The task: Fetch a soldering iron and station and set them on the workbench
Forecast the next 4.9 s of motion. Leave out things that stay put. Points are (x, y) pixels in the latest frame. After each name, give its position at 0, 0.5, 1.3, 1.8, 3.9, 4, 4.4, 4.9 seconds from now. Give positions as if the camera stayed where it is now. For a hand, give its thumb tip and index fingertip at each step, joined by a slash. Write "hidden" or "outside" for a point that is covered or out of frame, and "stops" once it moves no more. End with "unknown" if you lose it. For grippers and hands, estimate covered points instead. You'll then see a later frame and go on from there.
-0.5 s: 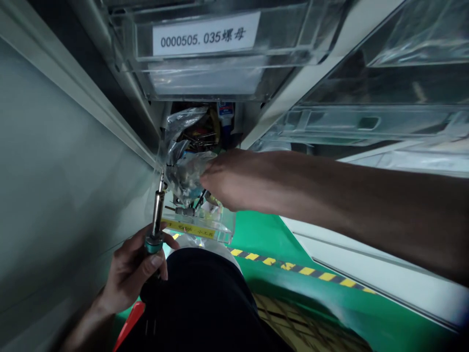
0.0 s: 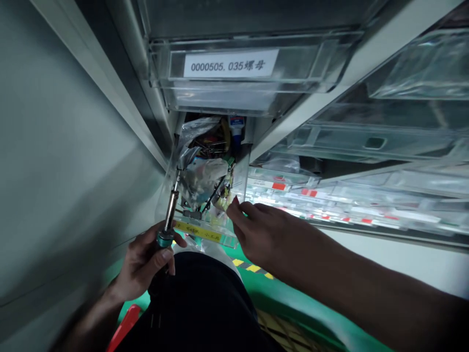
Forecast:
soldering iron with green collar: (165, 238) (167, 241) (171, 244) (176, 246) hidden (183, 277) (198, 287) (214, 301)
thin metal tool: (222, 206) (244, 207) (227, 210) (229, 225) (252, 309) (248, 299) (248, 269) (297, 338)
left hand: (168, 248)/(175, 225) (171, 251)/(179, 228) (178, 254)/(186, 236) (183, 256)/(189, 234) unknown
right hand: (241, 222)/(238, 233) (248, 208)/(247, 208) (239, 204)/(238, 212) (240, 231)/(230, 224) (248, 314)/(248, 343) (253, 317)/(248, 329) (266, 294)/(255, 279) outside

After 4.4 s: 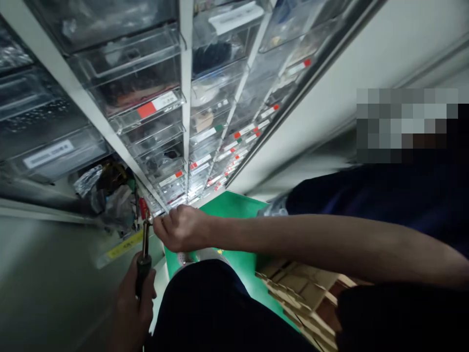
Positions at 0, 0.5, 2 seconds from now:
soldering iron with green collar: (144, 264) (166, 264) (332, 337)
thin metal tool: (151, 223) (180, 230) (405, 329)
left hand: (151, 268)/(146, 255) (166, 272)/(164, 248) (336, 351)/(326, 313)
right hand: (160, 225)/(163, 226) (181, 235)/(186, 241) (424, 339)/outside

